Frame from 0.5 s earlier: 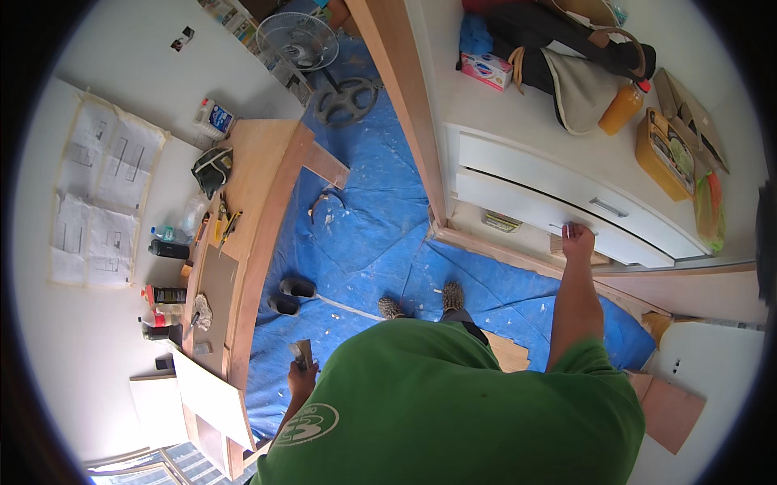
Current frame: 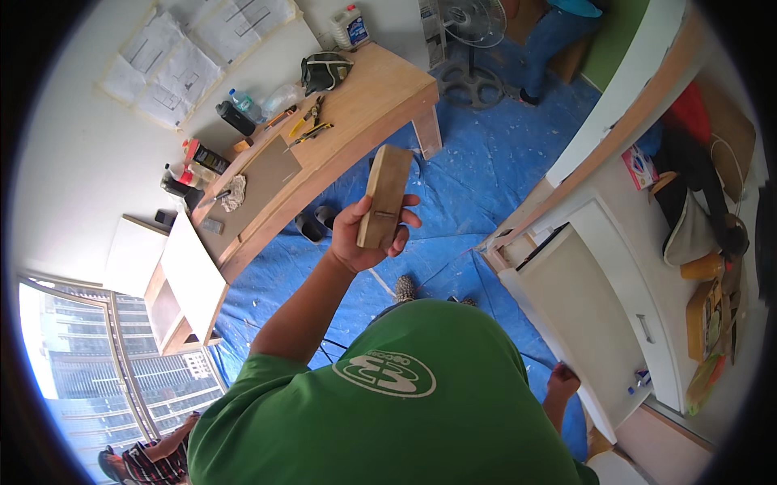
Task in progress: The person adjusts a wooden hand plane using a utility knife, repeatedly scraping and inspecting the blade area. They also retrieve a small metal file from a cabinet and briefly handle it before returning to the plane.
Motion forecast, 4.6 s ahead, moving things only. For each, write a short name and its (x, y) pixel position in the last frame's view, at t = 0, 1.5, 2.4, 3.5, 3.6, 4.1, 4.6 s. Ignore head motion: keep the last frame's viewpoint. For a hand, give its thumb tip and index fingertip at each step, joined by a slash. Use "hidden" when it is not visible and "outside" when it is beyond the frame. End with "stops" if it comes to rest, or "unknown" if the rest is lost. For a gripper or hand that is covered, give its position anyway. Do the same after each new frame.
wooden hand plane: (384, 198) (446, 167) (465, 191) (427, 209) (426, 207) (482, 205) (476, 214)
white drawer, nearly empty: (571, 321) (584, 335) (599, 331) (618, 324) (618, 324) hidden hidden
white tool drawer: (631, 297) (631, 297) (631, 297) (624, 306) (620, 311) (595, 343) (598, 329)
left hand: (360, 196)/(411, 202) (417, 177)/(485, 169) (448, 197)/(491, 190) (415, 222)/(452, 203) (414, 220)/(450, 202) (469, 217)/(503, 208) (472, 231)/(499, 219)
right hand: (580, 368)/(578, 361) (555, 383)/(550, 383) (592, 339)/(590, 336) (629, 328)/(633, 325) (624, 335)/(628, 332) (573, 396)/(573, 399) (591, 390)/(584, 401)

